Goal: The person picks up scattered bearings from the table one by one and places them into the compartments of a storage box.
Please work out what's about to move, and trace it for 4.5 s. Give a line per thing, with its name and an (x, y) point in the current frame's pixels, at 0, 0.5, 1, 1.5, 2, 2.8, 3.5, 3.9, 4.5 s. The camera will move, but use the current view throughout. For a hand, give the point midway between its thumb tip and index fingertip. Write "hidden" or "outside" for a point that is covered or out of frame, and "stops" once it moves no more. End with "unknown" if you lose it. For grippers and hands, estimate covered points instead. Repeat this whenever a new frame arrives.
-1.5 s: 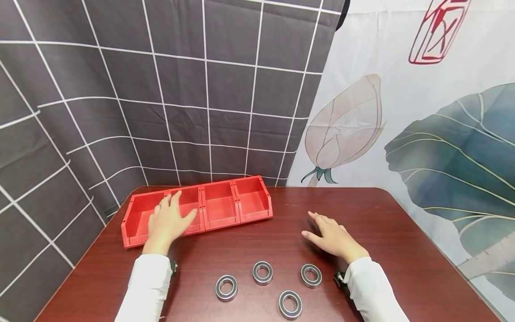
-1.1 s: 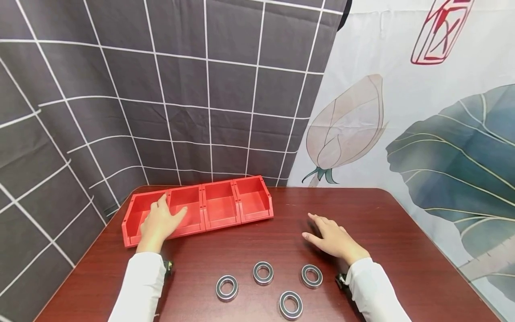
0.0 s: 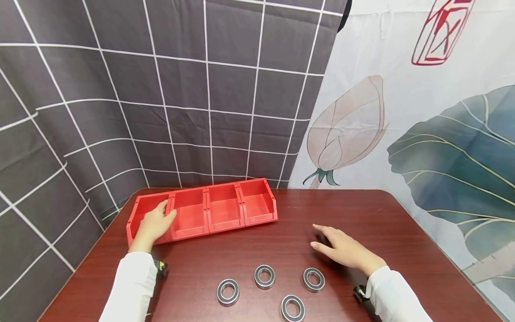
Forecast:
red four-compartment storage box: (204, 210) (212, 210) (222, 209) (233, 208) (244, 206) (255, 204) (263, 204) stops
left hand: (172, 206) (181, 205) (191, 203) (202, 202) (214, 198) (226, 196) (235, 196) stops
right hand: (316, 235) (316, 245) (314, 249) (317, 252) (317, 259) (314, 273) (311, 283) stops

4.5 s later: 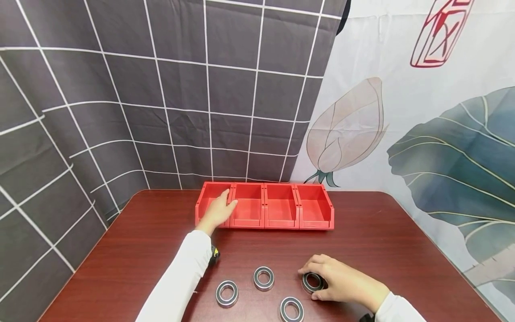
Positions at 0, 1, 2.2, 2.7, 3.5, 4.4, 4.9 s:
steel ball bearing: (314, 282) (312, 282) (310, 238) (312, 215) (311, 204) stops
right hand: (309, 288) (308, 287) (307, 240) (309, 217) (310, 203) (305, 205) (305, 207)

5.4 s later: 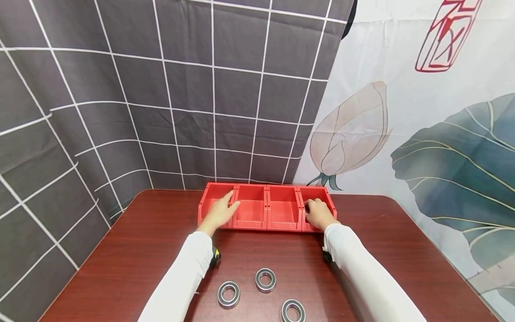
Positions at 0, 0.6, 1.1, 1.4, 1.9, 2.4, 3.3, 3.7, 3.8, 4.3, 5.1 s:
right hand: (307, 210) (308, 206) (309, 206) (311, 204) (308, 212) (302, 227) (291, 267) (286, 295) (285, 300) (287, 317) (292, 316)

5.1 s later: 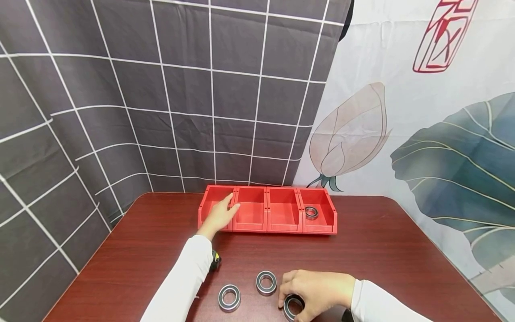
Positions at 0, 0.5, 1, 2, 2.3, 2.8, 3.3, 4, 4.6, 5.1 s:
steel ball bearing: (295, 308) (294, 308) (294, 308) (288, 282) (285, 263) (287, 242) (285, 231) (284, 217) (282, 210) (280, 210)
right hand: (293, 319) (293, 318) (293, 318) (285, 288) (283, 268) (283, 246) (282, 233) (281, 219) (280, 210) (277, 209)

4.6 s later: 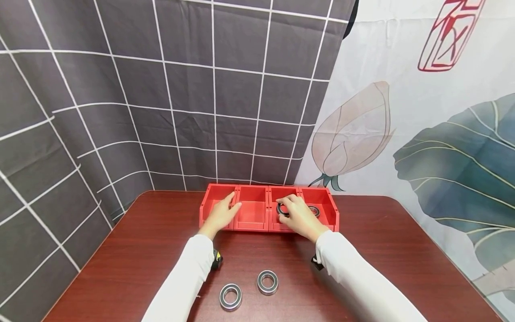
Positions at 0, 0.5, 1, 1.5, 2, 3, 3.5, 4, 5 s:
right hand: (282, 209) (279, 209) (278, 208) (278, 210) (279, 212) (279, 213) (279, 211) (279, 208) (293, 195)

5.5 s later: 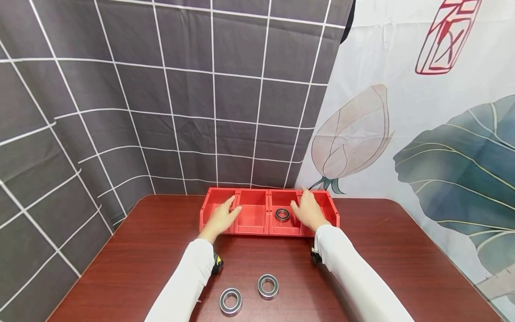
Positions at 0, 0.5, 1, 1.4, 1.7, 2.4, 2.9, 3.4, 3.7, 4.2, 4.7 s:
left hand: (240, 202) (240, 202) (240, 202) (241, 202) (241, 203) (239, 205) (239, 208) (247, 229) (251, 240) (249, 273) (242, 296)

